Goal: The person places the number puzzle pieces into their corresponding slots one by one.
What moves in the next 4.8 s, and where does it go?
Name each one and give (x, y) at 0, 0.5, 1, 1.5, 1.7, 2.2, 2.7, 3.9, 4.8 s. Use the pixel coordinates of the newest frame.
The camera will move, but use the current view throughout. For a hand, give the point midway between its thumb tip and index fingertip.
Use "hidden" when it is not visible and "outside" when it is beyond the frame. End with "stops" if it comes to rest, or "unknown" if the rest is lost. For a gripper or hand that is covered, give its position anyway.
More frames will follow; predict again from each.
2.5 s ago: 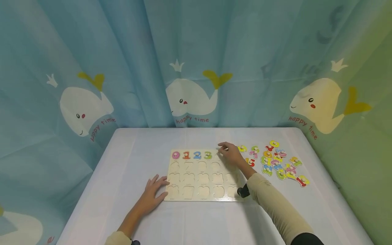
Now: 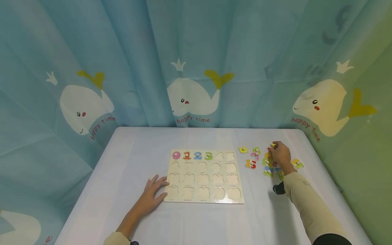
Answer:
red number 4 puzzle piece: (270, 150) (269, 149) (265, 147) (252, 150) (248, 150) (231, 155) (221, 157) stops
right hand: (273, 147) (271, 146) (266, 143) (252, 146) (247, 147) (231, 152) (220, 153) (219, 154) (252, 149)

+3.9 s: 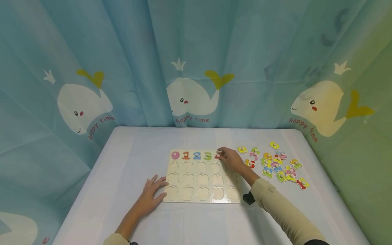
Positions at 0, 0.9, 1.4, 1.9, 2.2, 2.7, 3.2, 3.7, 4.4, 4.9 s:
yellow number 5 puzzle piece: (241, 150) (241, 150) (241, 150) (241, 150) (241, 150) (238, 150) (233, 155) (229, 156) stops
right hand: (219, 154) (251, 149) (253, 148) (243, 146) (242, 147) (238, 147) (233, 151) (229, 154) stops

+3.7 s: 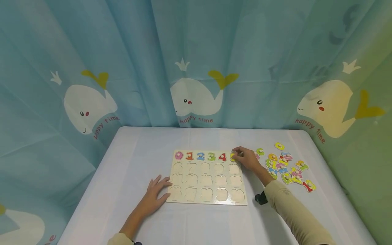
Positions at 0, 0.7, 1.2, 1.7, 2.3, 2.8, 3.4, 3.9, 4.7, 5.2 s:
orange number 6 puzzle piece: (272, 157) (272, 157) (272, 157) (272, 157) (272, 157) hidden hidden (272, 156) (240, 153) (215, 159)
right hand: (233, 154) (233, 155) (232, 155) (232, 155) (244, 155) (261, 150) (271, 151) (274, 152) (240, 150) (215, 156)

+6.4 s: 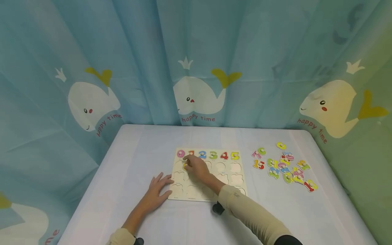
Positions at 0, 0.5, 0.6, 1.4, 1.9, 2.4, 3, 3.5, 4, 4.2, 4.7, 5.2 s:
right hand: (183, 164) (178, 162) (177, 163) (176, 162) (175, 162) (176, 163) (190, 152) (216, 145) (239, 143) (248, 144) (256, 150) (256, 150)

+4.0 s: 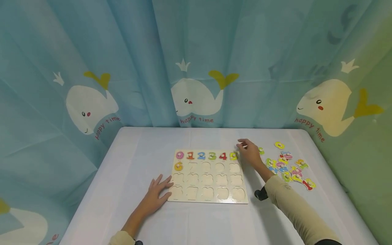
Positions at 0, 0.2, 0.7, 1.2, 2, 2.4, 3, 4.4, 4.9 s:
pink number 7 puzzle piece: (255, 154) (255, 154) (255, 154) (254, 153) (251, 153) (240, 154) (219, 158) (194, 165) (192, 166)
right hand: (238, 143) (247, 144) (254, 150) (255, 150) (251, 150) (240, 150) (218, 155) (193, 163) (190, 163)

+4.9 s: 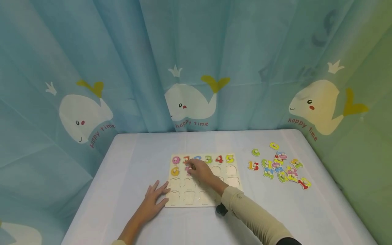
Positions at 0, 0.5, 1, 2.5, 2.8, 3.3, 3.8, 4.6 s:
yellow number 8 puzzle piece: (274, 146) (274, 146) (274, 146) (274, 146) (274, 146) (273, 144) (270, 145) (244, 147)
right hand: (186, 167) (187, 167) (205, 156) (274, 148) (280, 146) (276, 144) (271, 144) (243, 144)

